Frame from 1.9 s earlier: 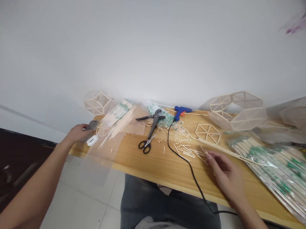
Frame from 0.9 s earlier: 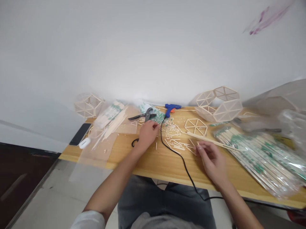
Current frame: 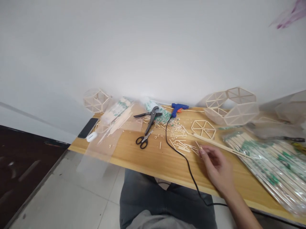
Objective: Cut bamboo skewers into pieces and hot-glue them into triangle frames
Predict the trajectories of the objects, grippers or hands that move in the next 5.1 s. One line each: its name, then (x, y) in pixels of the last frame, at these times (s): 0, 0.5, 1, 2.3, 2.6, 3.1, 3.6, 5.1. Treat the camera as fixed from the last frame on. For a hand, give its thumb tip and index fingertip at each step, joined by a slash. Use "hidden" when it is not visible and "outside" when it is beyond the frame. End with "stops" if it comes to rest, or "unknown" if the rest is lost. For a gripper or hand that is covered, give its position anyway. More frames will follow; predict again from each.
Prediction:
short bamboo stick: (198, 146) (199, 146) (192, 143) (180, 125) (180, 126) (184, 123) (186, 122) (180, 127)
right hand: (201, 151)/(200, 148) (198, 151)/(199, 149) (192, 146)/(191, 141) (181, 127)/(178, 124) (181, 128)/(178, 126) (184, 125)/(182, 123) (185, 124)/(183, 123) (182, 129)/(179, 127)

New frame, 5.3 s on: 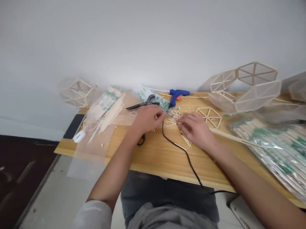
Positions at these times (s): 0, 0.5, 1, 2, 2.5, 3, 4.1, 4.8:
translucent plastic sheet: (96, 137) (92, 134) (87, 128) (81, 131) (81, 131) (79, 132) (84, 131) (84, 131)
left hand: (161, 111)/(154, 118) (105, 150)/(103, 140) (100, 145)/(96, 135) (95, 146)/(97, 144) (101, 140)/(102, 141) (97, 132)/(103, 127) (156, 100)/(157, 103) (158, 108)/(158, 111)
right hand: (178, 123)/(175, 123) (175, 128)/(171, 128) (172, 130)/(171, 131) (173, 130)/(172, 132) (174, 129)/(171, 130) (177, 126)/(175, 127) (179, 131)/(171, 133) (175, 135)/(171, 135)

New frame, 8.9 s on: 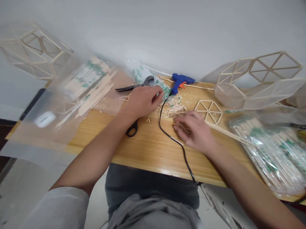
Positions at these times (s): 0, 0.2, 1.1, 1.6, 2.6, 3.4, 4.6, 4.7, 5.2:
right hand: (176, 128)/(173, 123) (176, 128)/(173, 124) (172, 128)/(166, 127) (169, 125)/(165, 125) (179, 186)/(165, 165) (128, 179)/(133, 145) unknown

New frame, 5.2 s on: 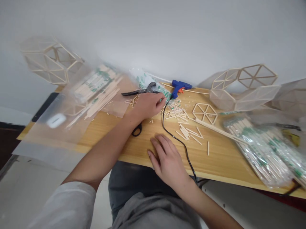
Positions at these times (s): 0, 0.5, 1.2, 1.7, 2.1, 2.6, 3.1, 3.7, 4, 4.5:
right hand: (151, 152)/(149, 140) (154, 160)/(154, 145) (114, 210)/(115, 188) (136, 153)/(144, 132) (109, 224)/(110, 214) (152, 159)/(154, 139) (160, 153)/(158, 141) (160, 152)/(159, 141) (161, 162)/(155, 155) (121, 206)/(123, 206)

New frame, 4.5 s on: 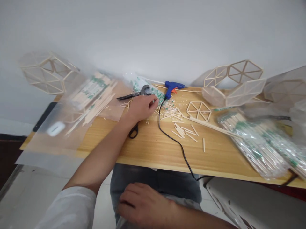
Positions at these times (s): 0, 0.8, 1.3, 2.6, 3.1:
right hand: (122, 208)/(124, 208) (168, 124)/(170, 119) (169, 123)/(170, 122) (169, 123)/(170, 124) (170, 124)/(171, 125)

